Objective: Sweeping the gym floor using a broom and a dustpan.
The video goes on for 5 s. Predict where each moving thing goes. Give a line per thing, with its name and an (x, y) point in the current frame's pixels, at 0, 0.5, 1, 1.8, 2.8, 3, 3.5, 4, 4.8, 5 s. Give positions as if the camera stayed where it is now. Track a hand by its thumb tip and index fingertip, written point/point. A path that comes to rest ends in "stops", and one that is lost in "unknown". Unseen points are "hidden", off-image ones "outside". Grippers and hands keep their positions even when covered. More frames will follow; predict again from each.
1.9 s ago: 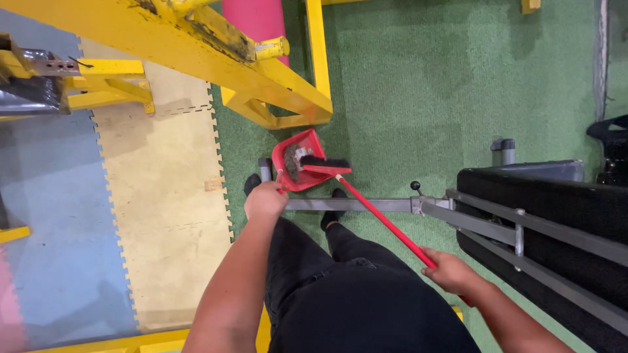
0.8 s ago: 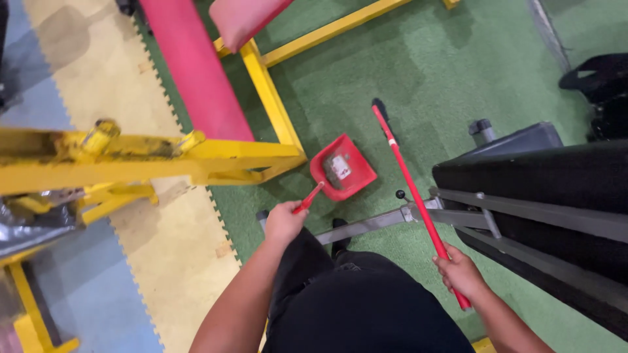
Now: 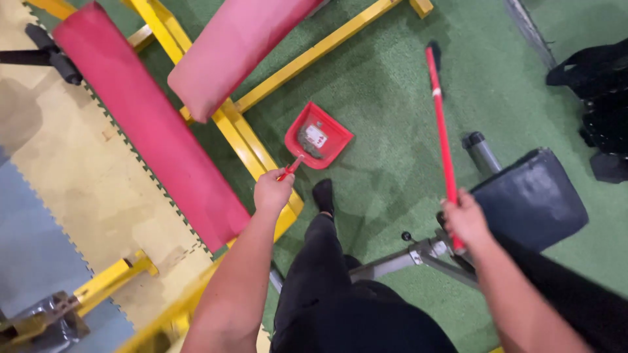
red long-handled dustpan: (317, 136) (292, 87) (286, 85) (292, 88) outside outside outside (324, 8) (294, 22) (291, 23)
red broom with black bristles: (444, 139) (390, 104) (389, 112) (394, 111) outside (410, 53) (458, 2) (420, 44) (385, 66) (423, 30)
left hand: (292, 176)/(285, 172) (277, 118)/(273, 117) (282, 114)/(280, 114) (271, 120)/(268, 119) (343, 27)/(336, 35) (344, 22)/(338, 31) (344, 21)/(340, 28) (313, 43)/(308, 47) (307, 38)/(302, 44) (307, 41)/(306, 46)
right hand: (444, 202)/(458, 189) (396, 147)/(397, 144) (422, 167)/(425, 150) (430, 170)/(431, 155) (451, 14)/(455, 23) (430, 83)/(429, 80) (480, 25)/(480, 19) (464, 67)/(460, 58) (425, 85)/(415, 72) (456, 52)/(452, 40)

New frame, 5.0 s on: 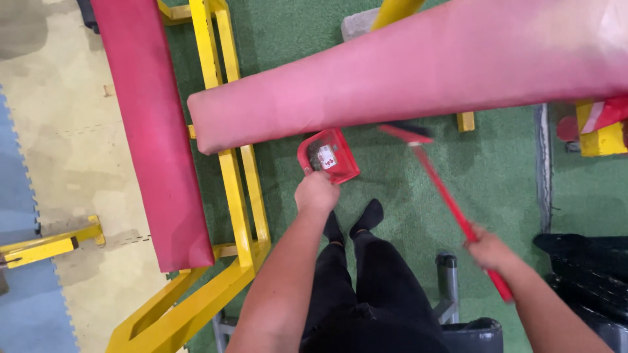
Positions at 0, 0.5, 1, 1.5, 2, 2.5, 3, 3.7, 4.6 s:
red long-handled dustpan: (327, 157) (328, 159) (332, 159) (320, 165) (312, 164) (314, 165) (314, 170) stops
red broom with black bristles: (446, 196) (398, 207) (410, 207) (455, 207) (369, 201) (442, 182) (413, 215) (411, 219) (434, 204)
left hand: (332, 186)/(330, 184) (334, 186)/(329, 183) (336, 181)/(331, 178) (298, 189)/(294, 184) (307, 181)/(306, 177) (308, 186)/(305, 181) (293, 189)/(287, 183) (302, 199)/(299, 190) (304, 198)/(299, 189)
right hand: (463, 242)/(466, 221) (416, 250)/(417, 229) (412, 248)/(417, 231) (474, 254)/(478, 236) (384, 232)/(383, 211) (440, 219)/(441, 212) (442, 262)/(442, 240) (440, 268)/(441, 244) (451, 248)/(454, 229)

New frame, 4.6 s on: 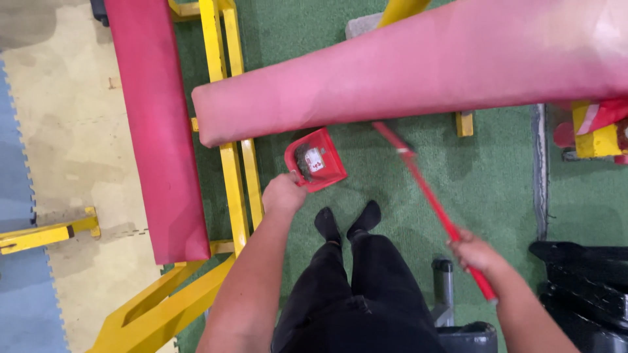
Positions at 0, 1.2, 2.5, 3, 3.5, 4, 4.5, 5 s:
red long-handled dustpan: (315, 161) (317, 163) (305, 165) (298, 169) (305, 162) (303, 172) (283, 248) (272, 275)
red broom with black bristles: (432, 200) (369, 222) (440, 198) (397, 223) (416, 201) (436, 160) (359, 147) (345, 234)
left hand: (304, 187)/(300, 178) (307, 190)/(304, 181) (307, 187)/(304, 183) (296, 195)/(290, 187) (310, 192)/(305, 189) (292, 235)/(287, 223) (294, 317)/(286, 311) (294, 323)/(286, 317)
right hand: (448, 243)/(452, 226) (376, 262)/(379, 251) (438, 236)/(444, 237) (429, 264)/(425, 244) (435, 236)/(433, 219) (476, 187)/(468, 166) (395, 152)/(390, 143) (386, 238)/(368, 228)

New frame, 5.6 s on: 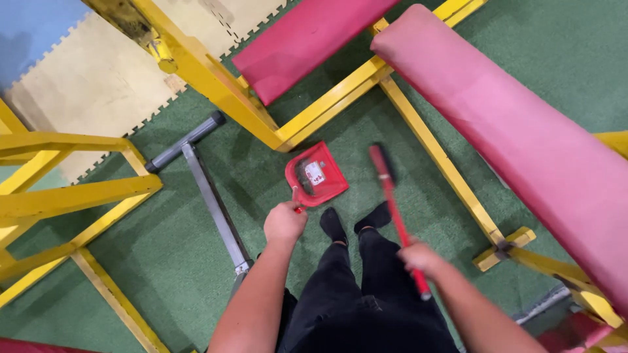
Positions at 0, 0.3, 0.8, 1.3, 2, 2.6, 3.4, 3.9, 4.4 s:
red long-handled dustpan: (315, 176) (312, 177) (313, 164) (315, 163) (311, 173) (301, 181) (297, 182) (300, 195) (298, 228)
red broom with black bristles: (396, 216) (386, 222) (398, 157) (429, 156) (438, 154) (397, 177) (412, 163) (398, 199) (409, 136)
left hand: (302, 214)/(301, 206) (299, 211)/(297, 203) (301, 208)/(296, 203) (308, 208)/(302, 202) (303, 217)/(297, 211) (306, 210)/(304, 209) (303, 209)/(302, 208) (297, 220)/(295, 221) (331, 291)/(323, 289)
right hand: (401, 253)/(399, 241) (414, 265)/(411, 240) (406, 194)/(414, 168) (475, 183)/(463, 161) (493, 193)/(486, 170) (466, 210)/(449, 189) (452, 202)/(447, 178) (448, 228)/(438, 207) (453, 141)/(456, 137)

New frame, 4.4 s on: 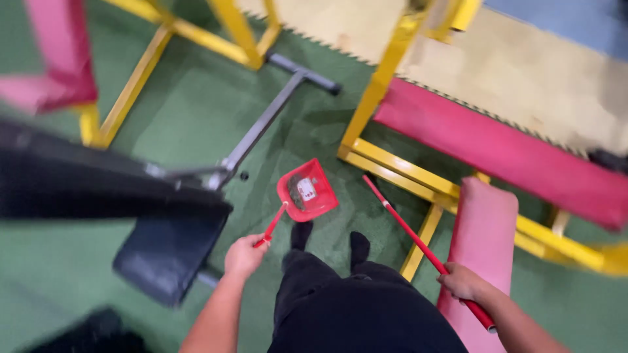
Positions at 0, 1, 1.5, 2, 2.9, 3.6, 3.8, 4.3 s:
red long-handled dustpan: (306, 191) (252, 318) (243, 338) (237, 352) (191, 319) (185, 317) (179, 321) (183, 330)
red broom with black bristles: (420, 243) (313, 237) (355, 234) (305, 313) (298, 190) (308, 150) (284, 155) (261, 272)
left hand: (270, 244)/(265, 237) outside outside outside (214, 336)/(217, 334) (202, 326)/(206, 326) (203, 326)/(207, 327) (206, 330)/(210, 331)
right hand: (437, 278)/(441, 280) (359, 266)/(361, 259) (395, 253)/(392, 232) (350, 325)/(343, 302) (336, 207)/(335, 207) (340, 154)/(347, 151) (296, 160)/(301, 157) (303, 265)/(286, 255)

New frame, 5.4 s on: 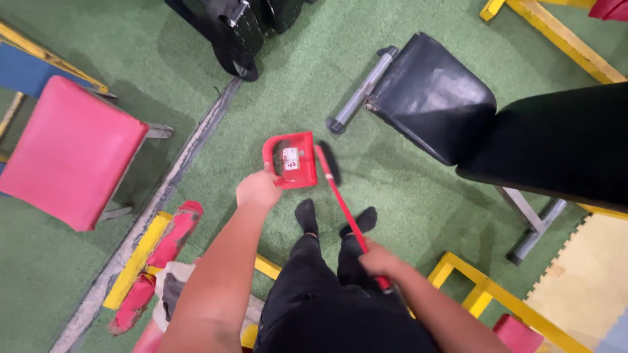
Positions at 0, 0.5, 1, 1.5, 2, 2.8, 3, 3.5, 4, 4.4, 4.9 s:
red long-handled dustpan: (290, 160) (284, 159) (276, 160) (276, 99) (282, 67) (282, 60) (279, 59) (279, 59) (272, 71) (256, 130) (238, 180)
red broom with black bristles: (346, 213) (440, 225) (367, 203) (412, 54) (386, 58) (403, 33) (352, 95) (403, 20) (373, 72) (412, 16) (315, 175)
left hand: (279, 187)/(277, 183) (282, 181)/(274, 178) (257, 186)/(255, 181) (260, 141)/(257, 135) (286, 105)/(283, 108) (288, 92)/(284, 93) (288, 90)/(285, 93) (287, 89)/(283, 92) (274, 115)/(273, 112) (254, 200)/(247, 199) (248, 216)/(244, 215)
right hand: (364, 255)/(363, 235) (450, 257)/(453, 264) (400, 242)/(394, 233) (437, 101)/(433, 88) (401, 103)/(403, 104) (418, 83)/(419, 81) (393, 133)/(386, 114) (432, 61)/(434, 55) (437, 92)/(426, 88) (444, 31)/(452, 35) (363, 188)/(350, 170)

